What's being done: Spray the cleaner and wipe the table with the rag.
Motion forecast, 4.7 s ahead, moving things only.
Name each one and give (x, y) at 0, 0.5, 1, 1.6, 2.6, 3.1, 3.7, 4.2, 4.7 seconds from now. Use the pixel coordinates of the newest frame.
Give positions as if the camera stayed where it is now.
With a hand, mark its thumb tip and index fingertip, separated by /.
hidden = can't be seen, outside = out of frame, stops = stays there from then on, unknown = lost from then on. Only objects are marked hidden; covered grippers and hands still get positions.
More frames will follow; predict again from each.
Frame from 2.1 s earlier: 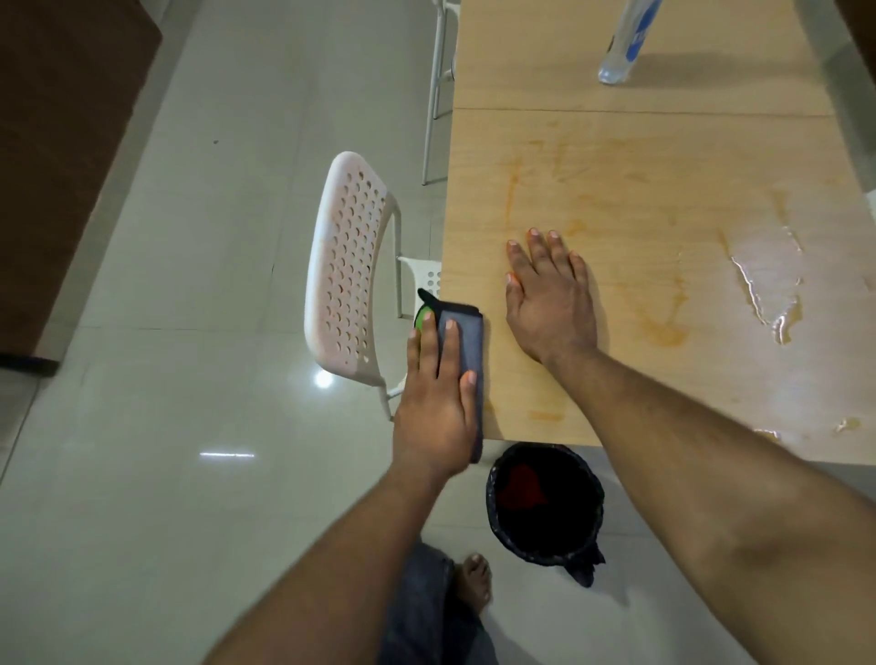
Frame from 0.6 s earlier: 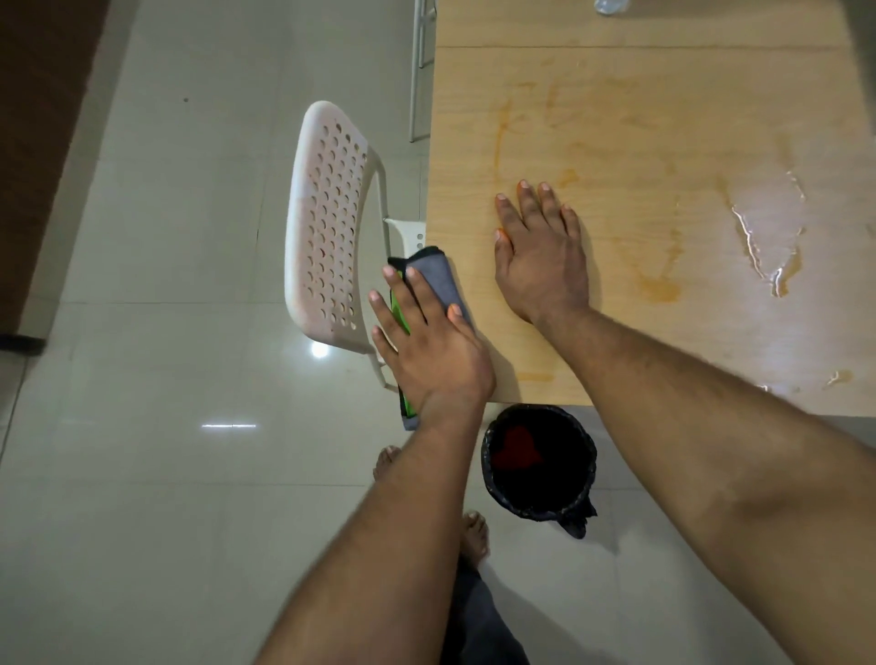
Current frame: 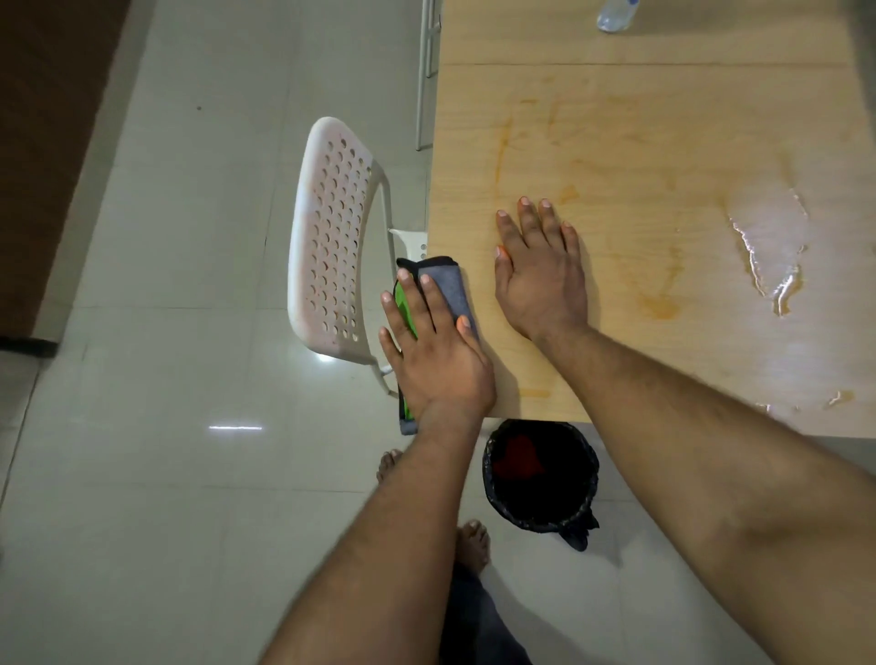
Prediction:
grey and green rag with black trim: (434, 340) (441, 229) (447, 131) (458, 95) (462, 190) (480, 189) (479, 232) (459, 227) (452, 309)
left hand: (454, 322)/(414, 285) (463, 213)/(443, 172) (470, 112)/(449, 80) (478, 83)/(464, 50) (494, 185)/(481, 139) (513, 178)/(501, 131) (513, 225)/(500, 174) (490, 213)/(470, 171) (482, 299)/(465, 250)
right hand: (503, 249)/(511, 211) (508, 241)/(511, 211) (551, 168)/(556, 138) (548, 166)/(557, 131) (550, 162)/(558, 130) (552, 161)/(561, 129) (550, 162)/(559, 130) (548, 167)/(558, 134) (552, 217)/(556, 183)

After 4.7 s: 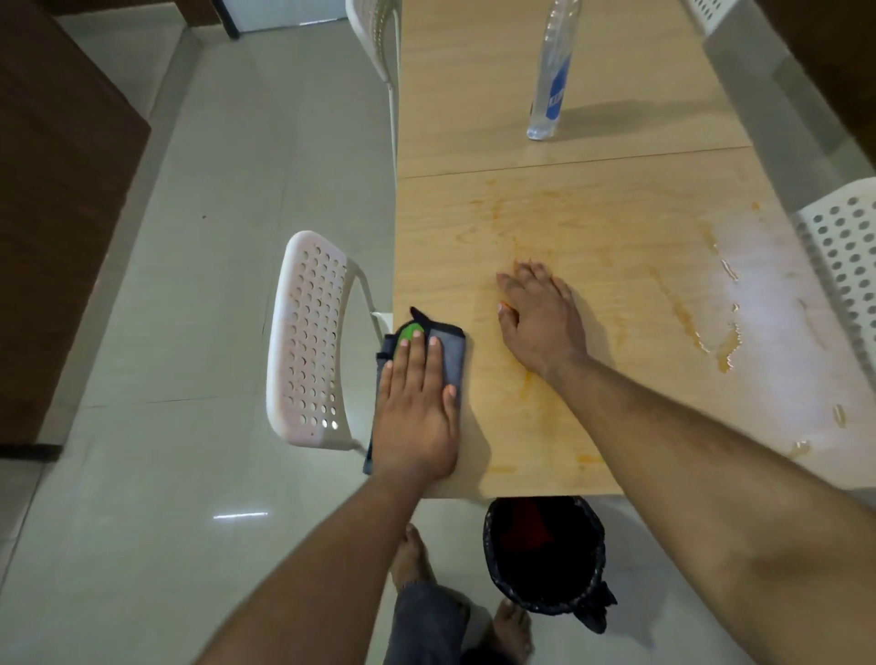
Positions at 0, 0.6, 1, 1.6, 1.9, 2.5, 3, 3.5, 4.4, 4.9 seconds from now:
grey and green rag with black trim: (418, 396) (427, 449) (452, 419) (432, 364) (434, 335) (432, 230) (449, 254) (472, 243) (474, 362) (466, 354)
left hand: (444, 385)/(426, 340) (454, 444)/(435, 392) (483, 408)/(456, 362) (458, 350)/(434, 310) (459, 322)/(438, 283) (453, 216)/(432, 187) (476, 248)/(465, 213) (499, 229)/(484, 197) (507, 358)/(495, 310) (496, 343)/(479, 301)
right hand: (501, 303)/(503, 272) (535, 376)/(532, 343) (537, 376)/(534, 341) (537, 375)/(532, 342) (517, 323)/(514, 298) (521, 256)/(521, 231) (521, 254)/(522, 229) (531, 250)/(535, 226) (536, 258)/(536, 230) (558, 354)/(558, 322)

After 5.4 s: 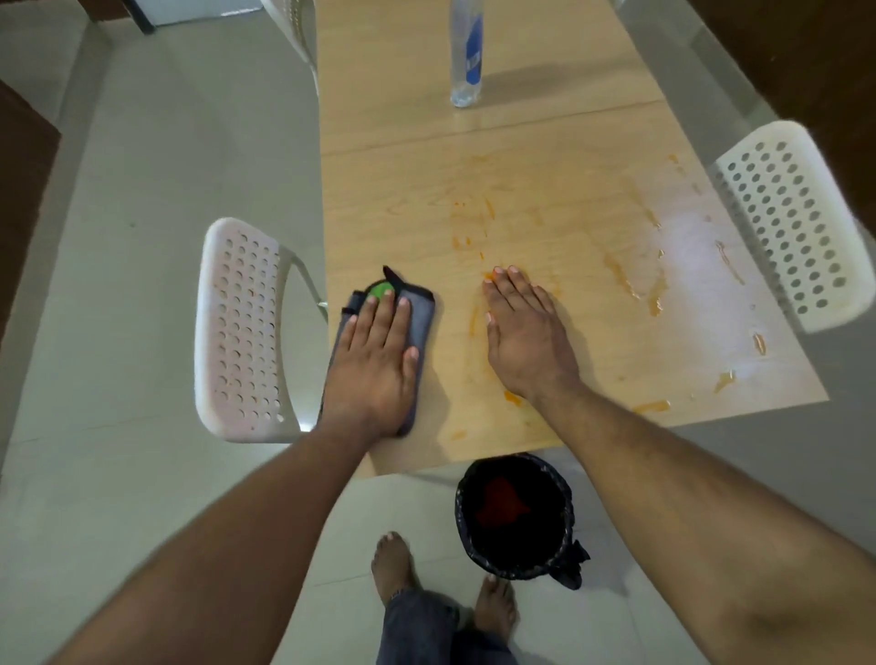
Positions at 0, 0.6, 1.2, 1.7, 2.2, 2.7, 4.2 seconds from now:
grey and green rag with black trim: (381, 357) (437, 427) (419, 422) (532, 418) (538, 419) (523, 425) (713, 398)
left hand: (407, 347)/(396, 303) (456, 445)/(473, 389) (471, 330)/(497, 305) (509, 332)/(540, 296) (510, 332)/(540, 291) (582, 320)/(607, 271) (663, 315)/(678, 266)
right hand: (491, 313)/(492, 278) (499, 315)/(493, 280) (409, 389)/(462, 368) (541, 394)/(598, 405) (551, 394)/(607, 409) (538, 402)/(597, 417) (723, 361)/(781, 371)

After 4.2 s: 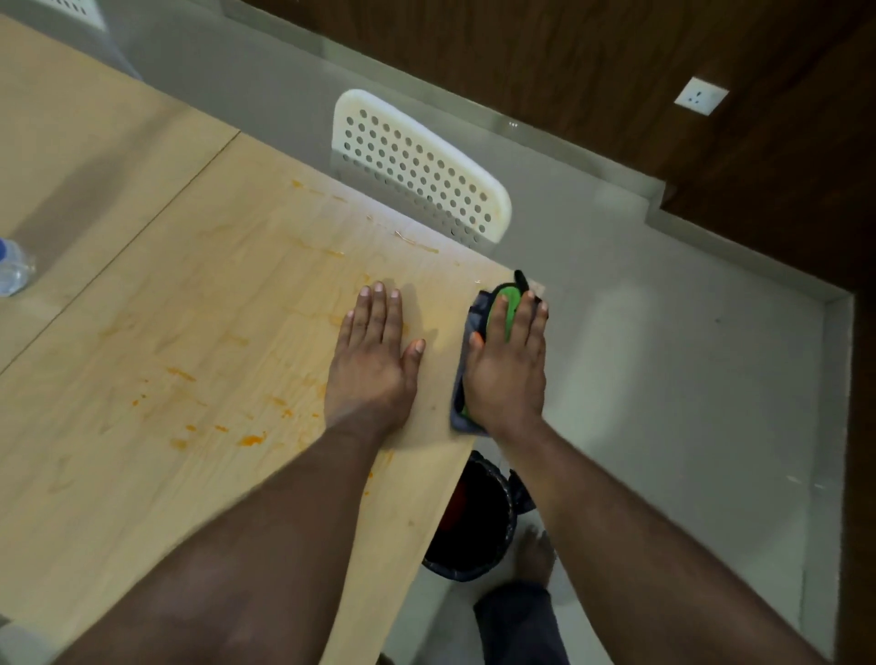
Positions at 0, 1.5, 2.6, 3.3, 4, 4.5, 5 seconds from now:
grey and green rag with black trim: (495, 359) (429, 256) (366, 213) (319, 193) (319, 192) (405, 240) (456, 279)
left hand: (413, 337)/(386, 289) (367, 299)/(303, 272) (298, 262)/(236, 253) (295, 261)/(238, 253) (290, 268)/(237, 256) (289, 260)/(239, 257) (307, 286)/(261, 270)
right hand: (477, 332)/(511, 301) (397, 254)/(371, 224) (340, 212)/(313, 185) (290, 197)/(261, 166) (285, 196)/(259, 166) (380, 252)/(345, 219) (428, 292)/(392, 261)

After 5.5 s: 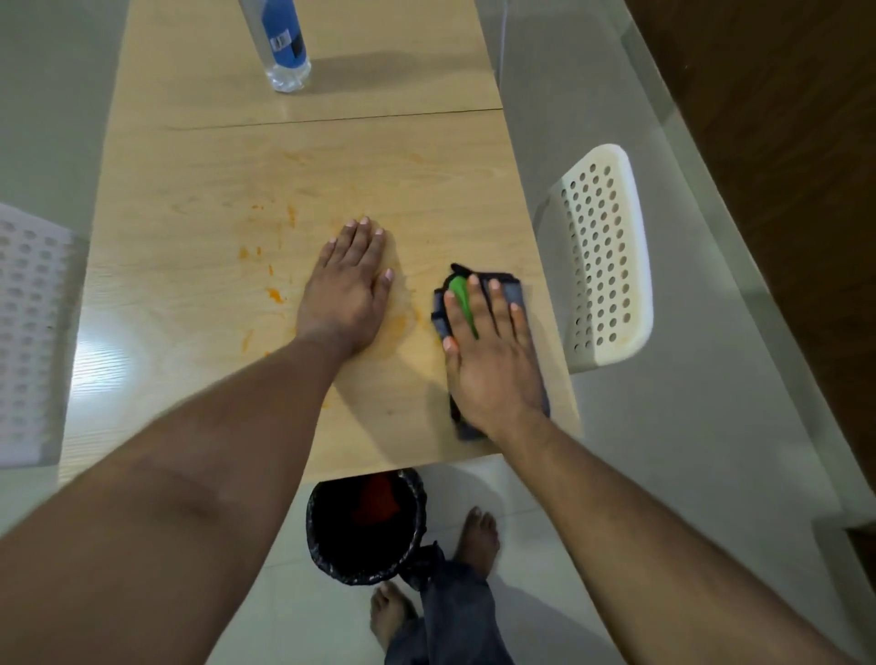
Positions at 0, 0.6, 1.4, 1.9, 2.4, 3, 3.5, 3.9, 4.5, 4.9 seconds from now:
grey and green rag with black trim: (489, 352) (472, 310) (467, 250) (431, 190) (431, 156) (457, 227) (493, 303) (457, 380) (445, 397) (441, 288)
left hand: (386, 268)/(375, 228) (383, 267)/(370, 225) (367, 203)/(347, 163) (361, 202)/(342, 164) (355, 203)/(341, 166) (357, 212)/(346, 179) (333, 307)/(323, 262) (333, 306)/(323, 262) (334, 309)/(324, 264) (323, 289)/(308, 247)
right hand: (454, 337)/(461, 288) (438, 293)/(445, 249) (436, 241)/(429, 197) (401, 178)/(395, 139) (398, 140)/(399, 107) (424, 211)/(425, 173) (461, 284)/(462, 246) (422, 365)/(417, 318) (412, 383)/(409, 334) (406, 267)/(414, 226)

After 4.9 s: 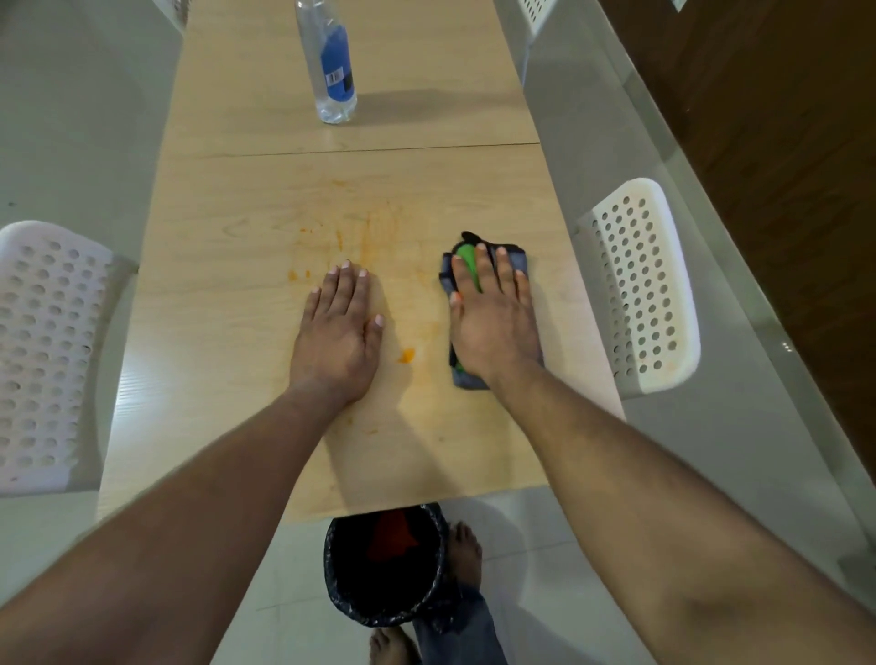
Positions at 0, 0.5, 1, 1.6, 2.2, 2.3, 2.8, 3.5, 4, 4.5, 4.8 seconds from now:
grey and green rag with black trim: (490, 313) (486, 261) (459, 230) (437, 243) (428, 296) (458, 323) (429, 368) (435, 421) (407, 279) (411, 197) (381, 239)
left hand: (376, 312)/(359, 270) (358, 224)/(340, 189) (356, 222)/(339, 186) (356, 221)/(339, 186) (351, 233)/(337, 201) (349, 251)/(334, 216) (338, 314)/(322, 271) (336, 315)/(324, 271) (323, 247)/(305, 207) (321, 220)/(304, 182) (317, 220)/(303, 182)
right hand: (457, 291)/(463, 251) (457, 243)/(456, 209) (434, 217)/(428, 182) (406, 234)/(398, 198) (394, 285)/(389, 243) (427, 312)/(420, 269) (394, 355)/(394, 307) (402, 408)/(400, 356) (372, 260)/(377, 222) (380, 180)/(386, 150) (351, 230)/(344, 194)

